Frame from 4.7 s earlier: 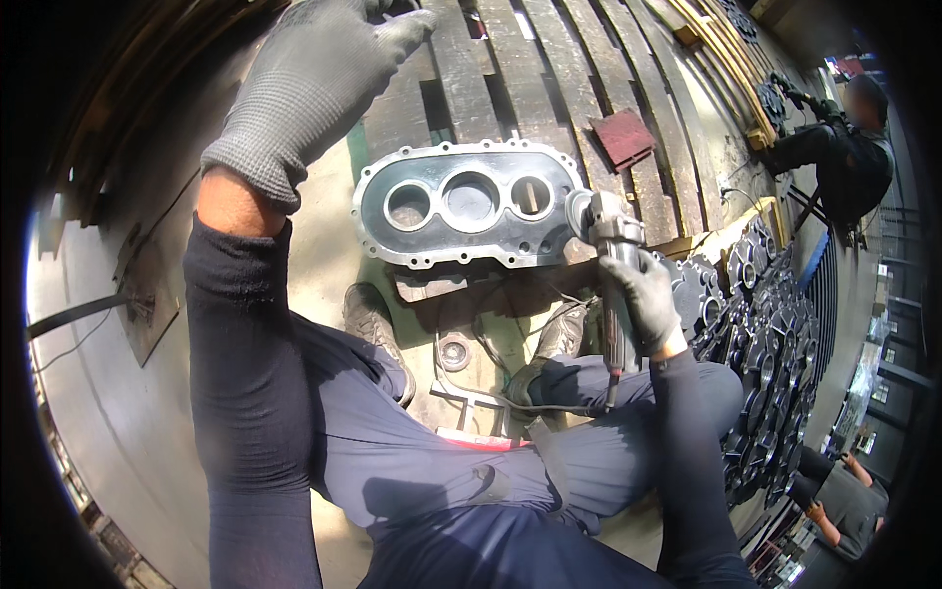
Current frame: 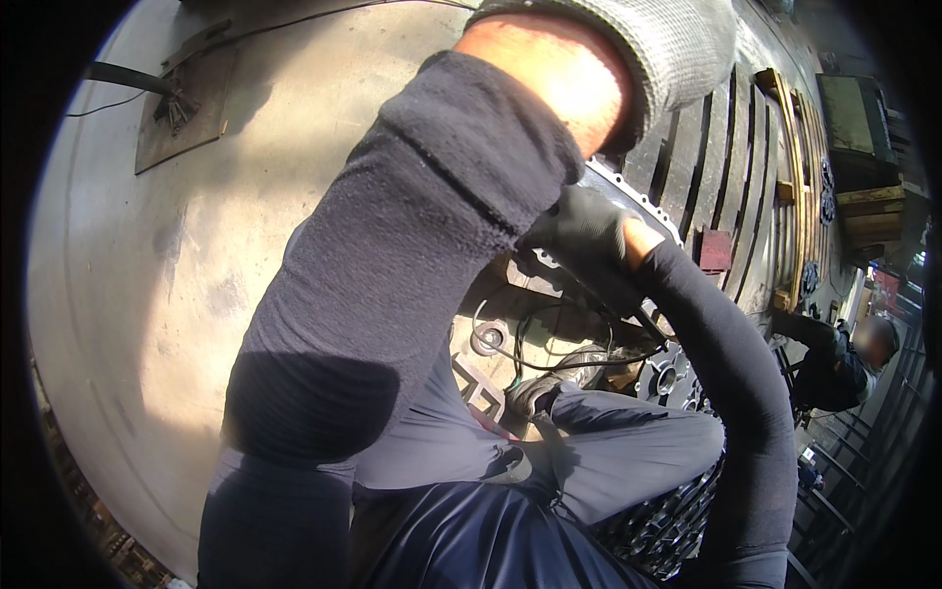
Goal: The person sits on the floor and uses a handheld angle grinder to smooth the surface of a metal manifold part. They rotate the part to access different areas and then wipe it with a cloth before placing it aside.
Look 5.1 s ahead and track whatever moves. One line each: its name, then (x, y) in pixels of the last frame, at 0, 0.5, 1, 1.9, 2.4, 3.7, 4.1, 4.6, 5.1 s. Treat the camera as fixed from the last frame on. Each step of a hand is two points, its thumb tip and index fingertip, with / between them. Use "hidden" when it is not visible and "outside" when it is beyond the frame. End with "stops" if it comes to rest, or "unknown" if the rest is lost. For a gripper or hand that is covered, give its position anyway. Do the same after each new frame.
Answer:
angle grinder: (567, 250) (543, 229) (550, 269) (563, 320) (589, 334) (577, 328) (599, 346) (609, 360) (624, 363)
right hand: (525, 242)/(541, 228) (539, 254)/(557, 221) (532, 297)/(552, 272) (565, 337)/(574, 297) (580, 353)/(603, 312) (568, 349)/(590, 304) (586, 366)/(611, 325) (601, 375)/(622, 341) (616, 378)/(637, 348)

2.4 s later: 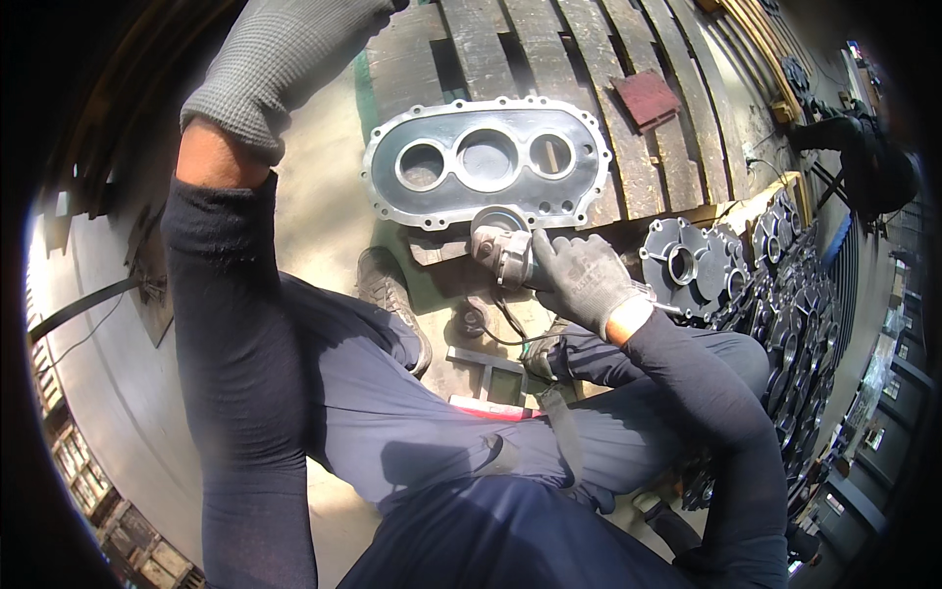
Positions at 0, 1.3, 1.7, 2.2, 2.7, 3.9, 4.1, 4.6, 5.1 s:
angle grinder: (542, 267) (522, 268) (561, 274) (588, 282) (611, 276) (642, 246) (655, 244) (653, 241) (633, 275)
left hand: outside outside outside outside (536, 5)/outside (542, 12)/outside (539, 8)/outside (527, 4)/outside outside
right hand: (544, 291)/(541, 236) (527, 294)/(520, 237) (560, 302)/(561, 244) (589, 302)/(590, 253) (614, 296)/(617, 252) (646, 275)/(650, 221) (648, 268)/(660, 215) (645, 217)/(638, 217) (632, 260)/(620, 252)

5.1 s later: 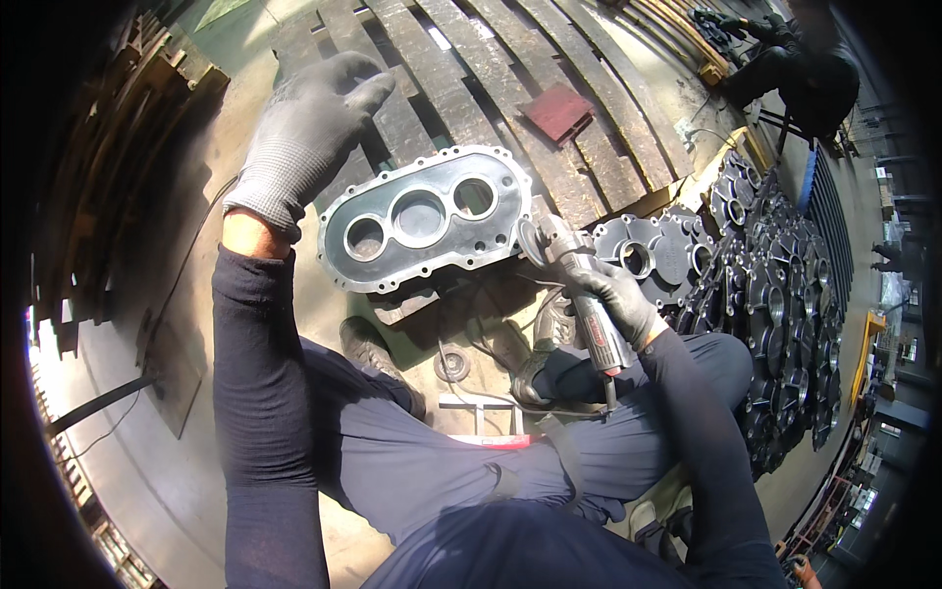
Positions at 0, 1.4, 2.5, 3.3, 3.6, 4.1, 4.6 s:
angle grinder: (583, 287) (564, 297) (583, 272) (515, 299) (506, 299) (451, 306) (407, 311)
left hand: (388, 81)/(374, 71) (376, 78)/(362, 67) (373, 115)/(357, 110) (317, 94)/(310, 101) (309, 94)/(302, 86) (277, 101)/(285, 105) (245, 130)/(245, 113)
right hand: (575, 273)/(567, 269) (567, 275)/(552, 276) (577, 263)/(576, 258) (502, 317)/(514, 284) (490, 317)/(501, 279) (441, 332)/(453, 291) (406, 336)/(405, 290)

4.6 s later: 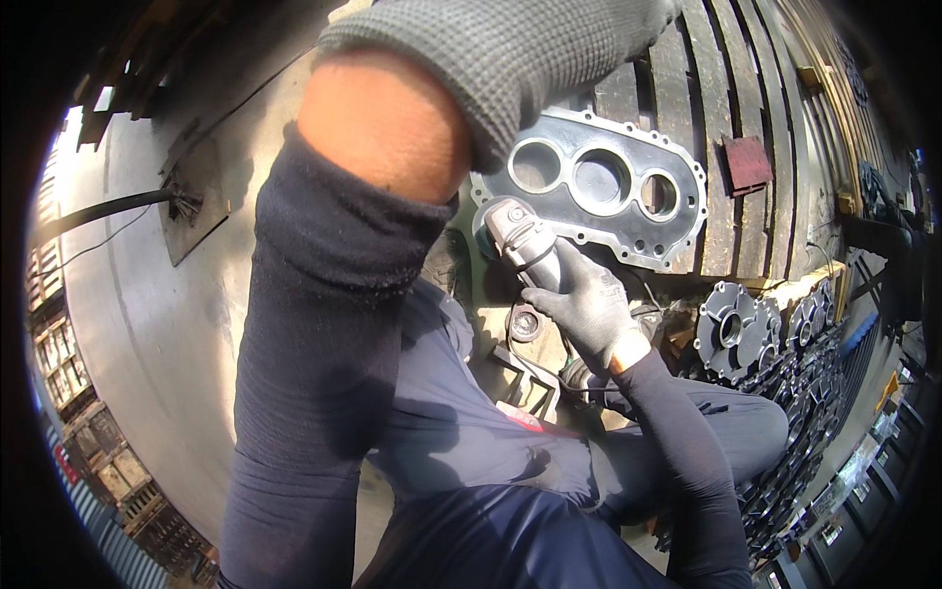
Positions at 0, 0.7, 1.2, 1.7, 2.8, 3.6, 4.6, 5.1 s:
angle grinder: (543, 268) (512, 210) (525, 179) (561, 167) (624, 183) (710, 234) (719, 278) (691, 322)
left hand: outside outside (662, 5)/outside (649, 21)/(611, 5) (688, 47)/(658, 22) (747, 85)/(715, 55) (785, 100)/(750, 67) (798, 116)/(756, 74)
right hand: (531, 294)/(549, 244) (500, 234)/(525, 185) (506, 192)/(534, 165) (543, 182)/(572, 155) (609, 199)/(648, 169) (693, 239)/(722, 225) (705, 285)/(724, 261) (675, 336)/(693, 310)

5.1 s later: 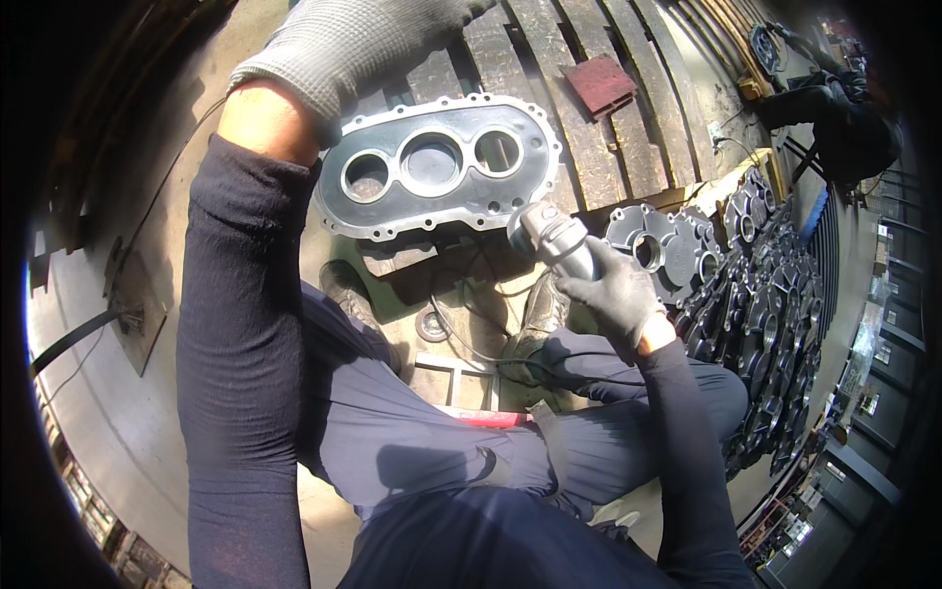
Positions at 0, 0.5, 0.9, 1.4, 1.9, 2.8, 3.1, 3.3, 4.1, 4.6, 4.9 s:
angle grinder: (577, 261) (587, 239) (520, 290) (676, 231) (743, 214) (552, 287) (534, 282) (517, 283) (502, 281) (604, 224) (691, 213)
left hand: outside outside outside (442, 10)/outside (432, 66)/(410, 50) (413, 73)/(393, 45) (429, 69)/(391, 44) (395, 63)/(361, 50) (379, 69)/(368, 48) (370, 75)/(360, 60) (413, 95)/(393, 82)
right hand: (561, 282)/(577, 248) (570, 259)/(591, 227) (509, 311)/(520, 264) (686, 216)/(671, 208) (785, 189)/(747, 164) (536, 287)/(547, 272) (513, 288)/(531, 269) (492, 291)/(514, 268) (473, 299)/(495, 268) (614, 207)/(594, 196) (740, 202)/(694, 165)

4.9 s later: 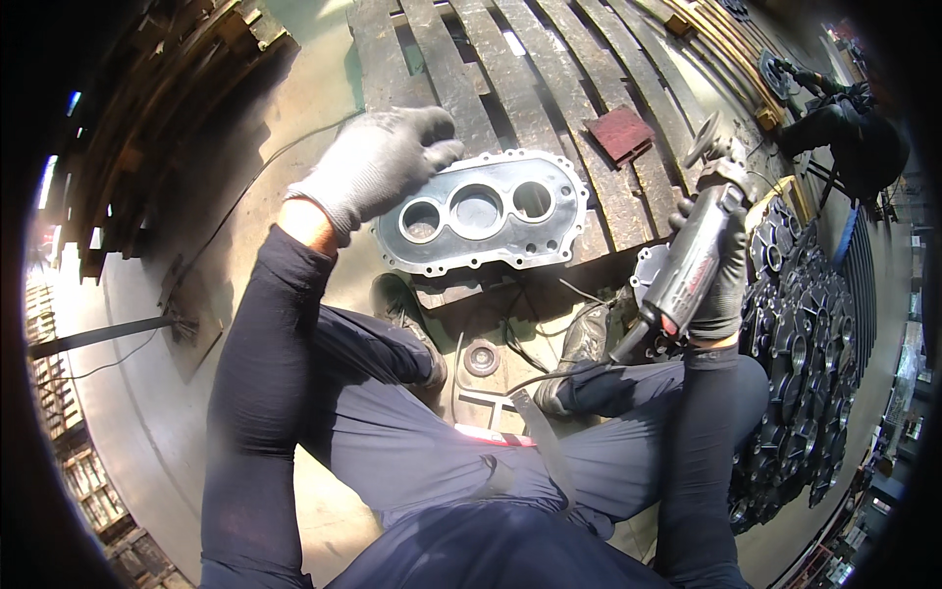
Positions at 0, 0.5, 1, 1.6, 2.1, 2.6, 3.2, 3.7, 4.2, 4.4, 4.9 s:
angle grinder: (702, 239) (760, 225) (754, 234) (739, 235) (739, 234) (718, 223) (708, 217) (704, 217) (697, 205) (690, 205) (674, 207)
left hand: (461, 148)/(446, 138) (520, 208)/(513, 189) (548, 216)/(546, 184) (501, 216)/(532, 191) (483, 213)/(472, 187) (457, 233)/(442, 206) (429, 217)/(399, 195) (421, 199)/(412, 193) (386, 220)/(361, 226) (403, 217)/(372, 224) (419, 226)/(364, 219)
right hand: (742, 220)/(702, 195) (794, 199)/(768, 172) (781, 205)/(760, 186) (763, 200)/(735, 191) (760, 199)/(736, 191) (738, 186)/(710, 183) (724, 179)/(699, 177) (715, 179)/(692, 178) (707, 167)/(684, 168) (699, 165)/(677, 167) (684, 166)/(664, 172)

